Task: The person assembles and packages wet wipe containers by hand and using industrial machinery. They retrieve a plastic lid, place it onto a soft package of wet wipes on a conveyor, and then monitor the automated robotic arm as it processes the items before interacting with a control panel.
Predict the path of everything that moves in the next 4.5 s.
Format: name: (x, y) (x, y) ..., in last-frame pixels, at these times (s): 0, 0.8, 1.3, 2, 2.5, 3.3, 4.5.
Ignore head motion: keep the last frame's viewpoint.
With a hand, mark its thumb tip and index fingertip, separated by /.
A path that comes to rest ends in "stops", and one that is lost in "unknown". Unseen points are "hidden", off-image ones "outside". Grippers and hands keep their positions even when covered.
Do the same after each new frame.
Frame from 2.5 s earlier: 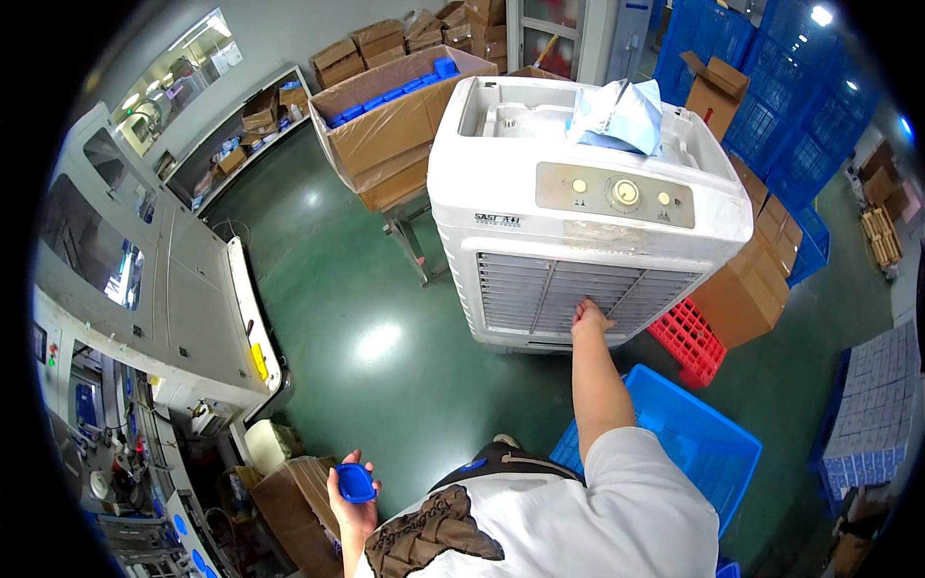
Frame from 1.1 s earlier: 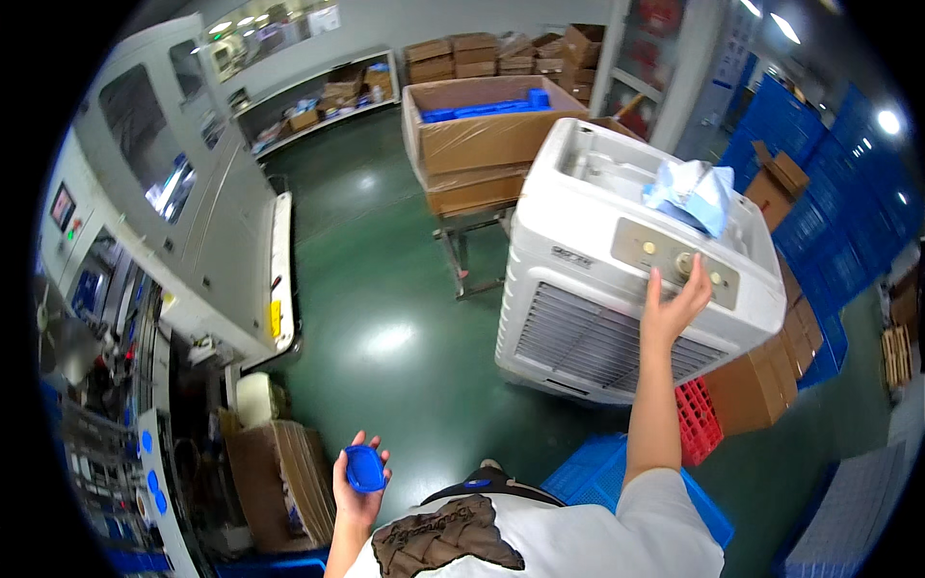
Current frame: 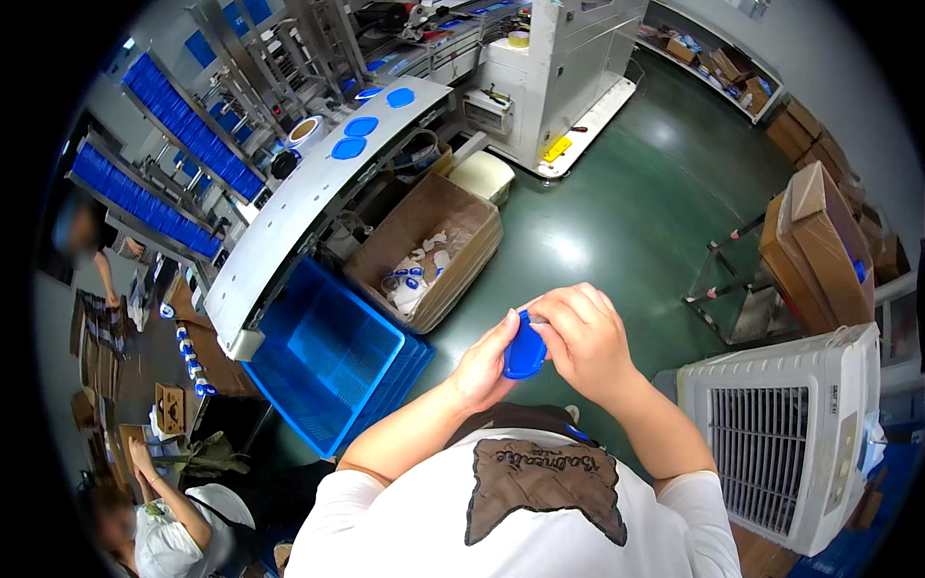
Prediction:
blue plastic wipe lid: (525, 350) (524, 319) (500, 324) (491, 311) (501, 305) (407, 316) (266, 277)
blue plastic wipe lid: (348, 147) (348, 147) (348, 147) (348, 147) (348, 147) (348, 147) (331, 177)
translucent wad of adhesive: hidden (567, 335) (589, 313) (537, 322) (506, 342) (473, 240) hidden
left hand: (507, 308)/(547, 303) (476, 284)/(528, 261) (454, 289)/(503, 265) (448, 281)/(496, 260) (460, 277)/(509, 260) (390, 299)/(416, 272) (284, 276)/(262, 273)
right hand: (546, 326)/(545, 313) (577, 342)/(576, 329) (592, 323)/(594, 305) (543, 339)/(536, 323) (519, 335)/(510, 324) (508, 290)/(485, 228) (356, 194)/(331, 162)

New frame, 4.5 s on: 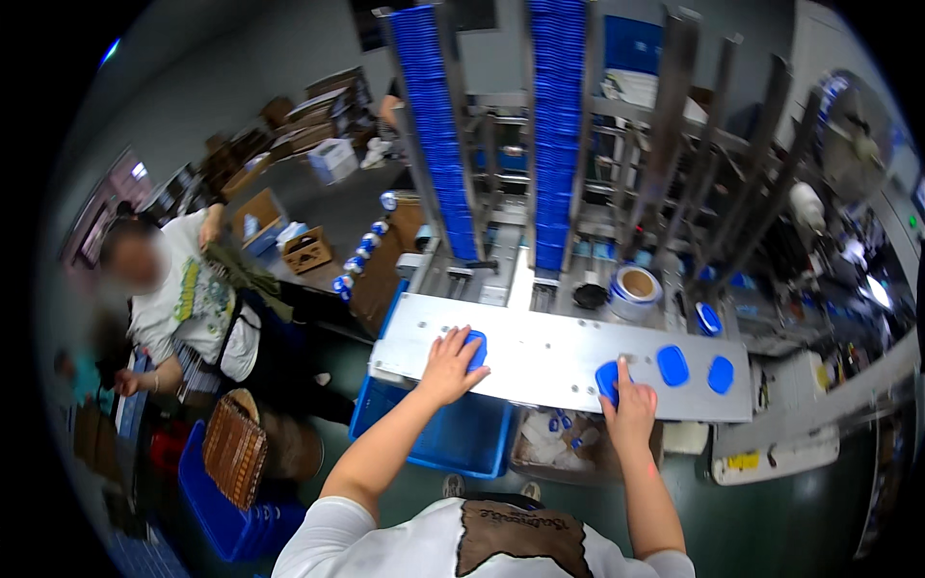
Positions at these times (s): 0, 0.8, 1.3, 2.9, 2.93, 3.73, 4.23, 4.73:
blue plastic wipe lid: (474, 350) (448, 338) stops
blue plastic wipe lid: (608, 381) (436, 376) (433, 390) (437, 396) (436, 396) (437, 372) (438, 364) (439, 358)
translucent wad of adhesive: hidden (465, 368) (443, 385) hidden hidden (451, 395) hidden hidden
left hand: (486, 372)/(476, 339) (445, 354)/(478, 348) (433, 348)/(482, 374) (419, 351)/(488, 384) (425, 360)/(485, 385) (460, 398)/(443, 339) (447, 382)/(432, 327) (441, 376)/(434, 325)
right hand: (604, 401)/(624, 362) (442, 405)/(460, 368) (440, 395)/(440, 377) (443, 404)/(444, 389) (444, 404)/(446, 390) (448, 401)/(453, 389) (459, 392)/(458, 382) (448, 408)/(447, 398)

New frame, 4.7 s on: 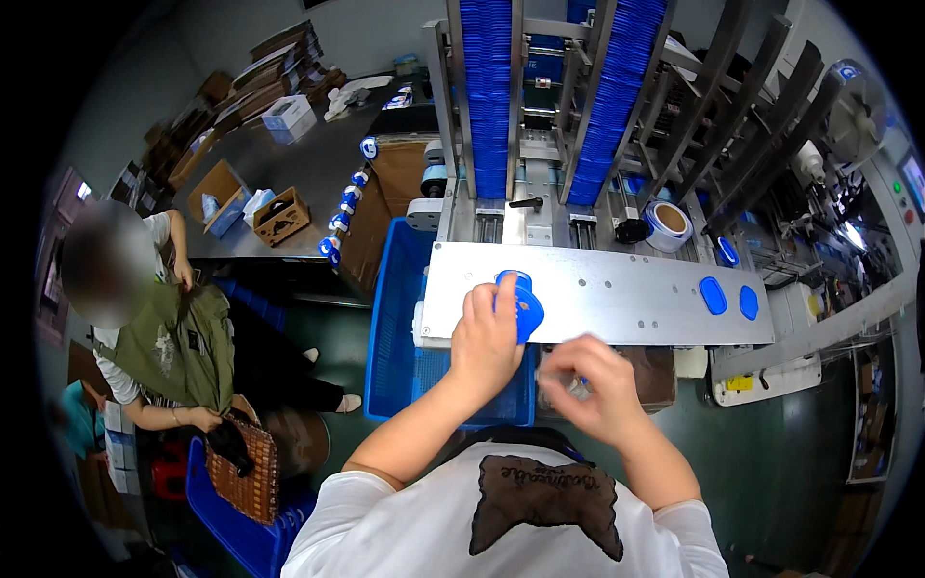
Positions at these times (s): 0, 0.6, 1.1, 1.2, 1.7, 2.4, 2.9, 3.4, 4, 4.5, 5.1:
blue plastic wipe lid: (526, 314) (526, 310) (525, 338) (528, 346) (523, 363) (527, 377) (521, 378) (523, 375) (522, 376) (526, 383) (524, 384)
translucent wad of adhesive: hidden hidden (595, 334) (584, 334) hidden hidden (578, 336) hidden hidden hidden (569, 350)
left hand: (514, 333)/(511, 275) (514, 330)/(518, 269) (508, 316)/(558, 304) (493, 315)/(564, 315) (537, 375)/(554, 322) (536, 382)/(547, 331) (532, 383)/(549, 339) (534, 379)/(540, 334) (532, 379)/(543, 331) (516, 336)/(558, 345) (517, 339)/(560, 351)
right hand: (554, 369)/(558, 358) (544, 412)/(543, 404) (590, 347)/(594, 325) (579, 345)/(585, 323) (540, 356)/(544, 339) (560, 346)/(563, 332) (575, 348)/(577, 330) (569, 339)/(573, 327) (551, 354)/(554, 338) (559, 357)/(565, 343) (567, 359)/(573, 344)

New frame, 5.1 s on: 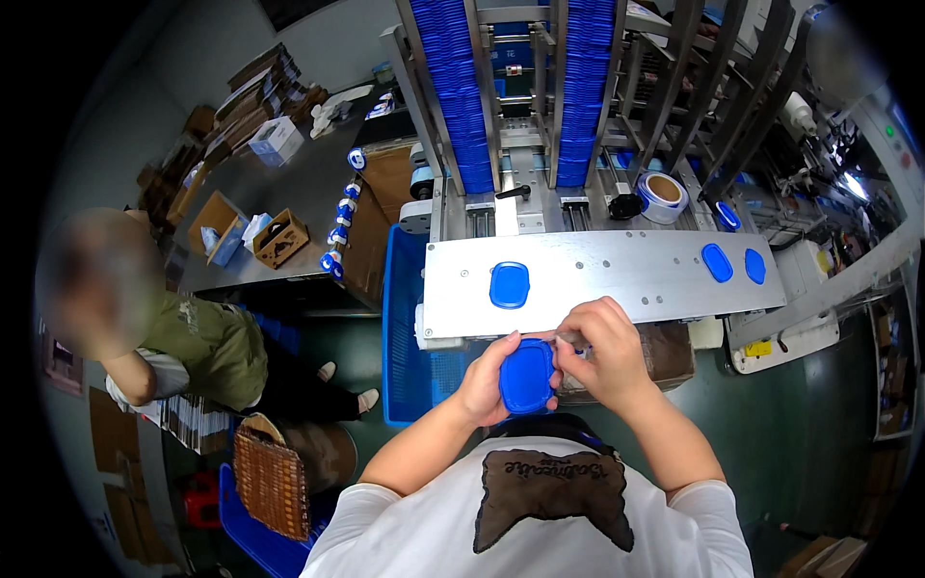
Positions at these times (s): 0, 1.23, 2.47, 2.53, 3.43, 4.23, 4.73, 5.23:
blue plastic wipe lid: (526, 376) (521, 377) (516, 369) (517, 368) (500, 350) (494, 339) (500, 332) (483, 331)
left hand: (514, 331)/(560, 338) (505, 329)/(558, 329) (498, 327)/(554, 323) (497, 325)/(554, 322) (474, 310)/(530, 308) (461, 302)/(519, 290) (463, 297)/(522, 283) (449, 297)/(506, 281)
right hand: (566, 346)/(570, 331) (562, 371)/(561, 355) (555, 376)/(550, 363) (561, 364)/(558, 354) (550, 370)/(547, 356) (564, 353)/(567, 341) (533, 377)/(530, 361) (573, 347)/(576, 334)

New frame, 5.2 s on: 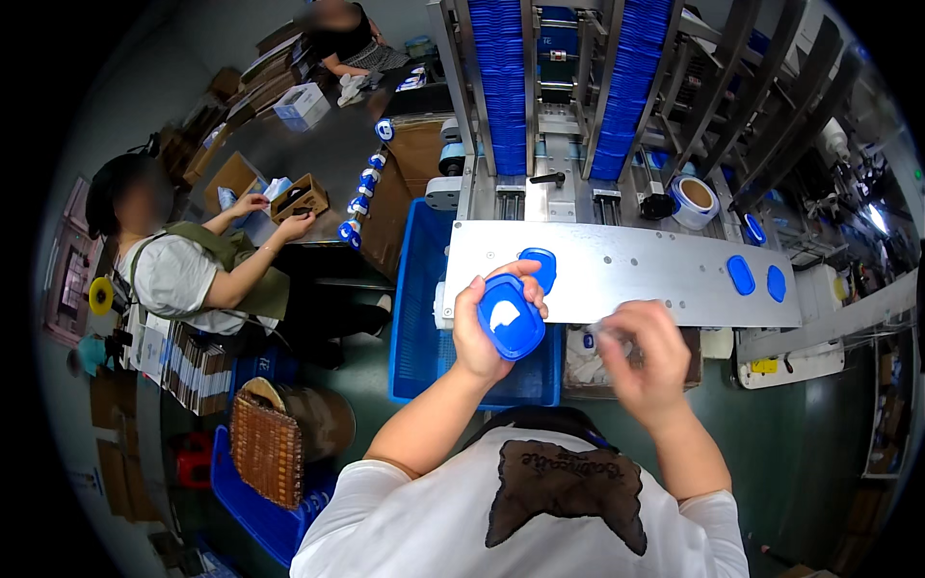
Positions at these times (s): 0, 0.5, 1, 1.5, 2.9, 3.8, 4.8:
blue plastic wipe lid: (510, 316) (518, 322) (528, 324) (531, 329) (517, 234) (594, 306) (618, 367)
translucent wad of adhesive: (601, 331) (555, 354) (558, 349) (562, 343) (585, 367) (715, 308) (718, 355)
left hand: (479, 278)/(539, 267) (485, 280)/(544, 273) (505, 281)/(559, 282) (516, 284)/(567, 290) (523, 227)/(531, 226) (569, 253)/(617, 255) (618, 418)/(644, 326)
right hand: (600, 342)/(606, 330) (560, 363)/(564, 348) (550, 365)/(551, 356) (556, 352)/(559, 337) (580, 379)/(578, 362) (704, 374)/(724, 316) (643, 372)/(730, 366)

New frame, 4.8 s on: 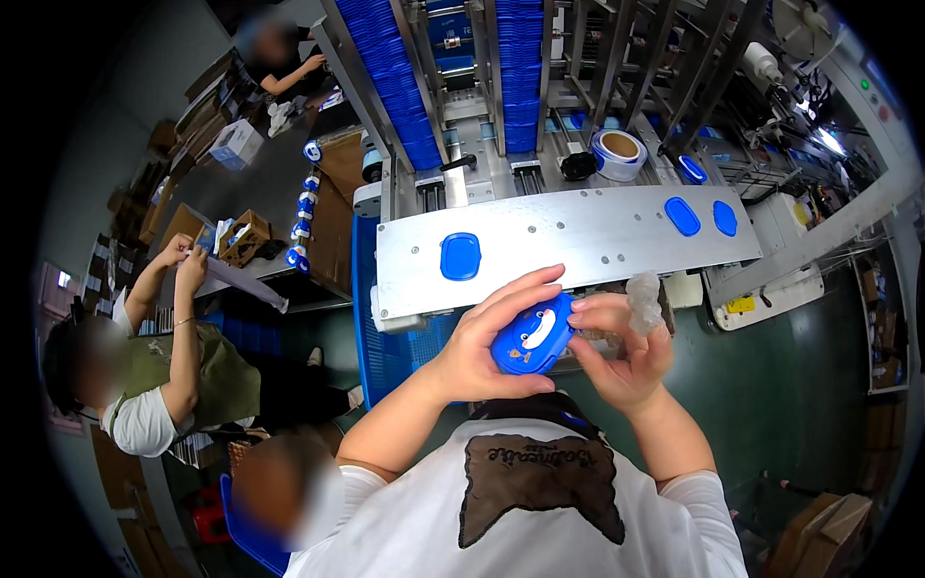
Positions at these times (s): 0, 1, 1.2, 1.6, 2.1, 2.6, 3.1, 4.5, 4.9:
blue plastic wipe lid: (533, 334) (522, 309) (509, 301) (510, 303) (506, 300) (502, 285) (525, 299) hidden (463, 251)
translucent wad of adhesive: (643, 301) hidden hidden hidden (569, 308) (591, 245) (573, 238) (627, 282) (632, 252)
left hand: (551, 387)/(557, 287) (548, 346)/(515, 255) (535, 336)/(496, 244) (539, 336)/(494, 245) (537, 333)/(484, 244) (541, 326)/(476, 241) (522, 327)/(493, 254) (465, 257)/(467, 235) (484, 262)/(462, 231)
right hand: (571, 335)/(649, 309) (566, 322)/(569, 307) (604, 313)/(612, 303) (564, 310)/(571, 299) (569, 303)/(578, 291) (611, 332)/(611, 245) (546, 323)/(589, 243) (629, 307)/(636, 279) (673, 241)/(707, 207)

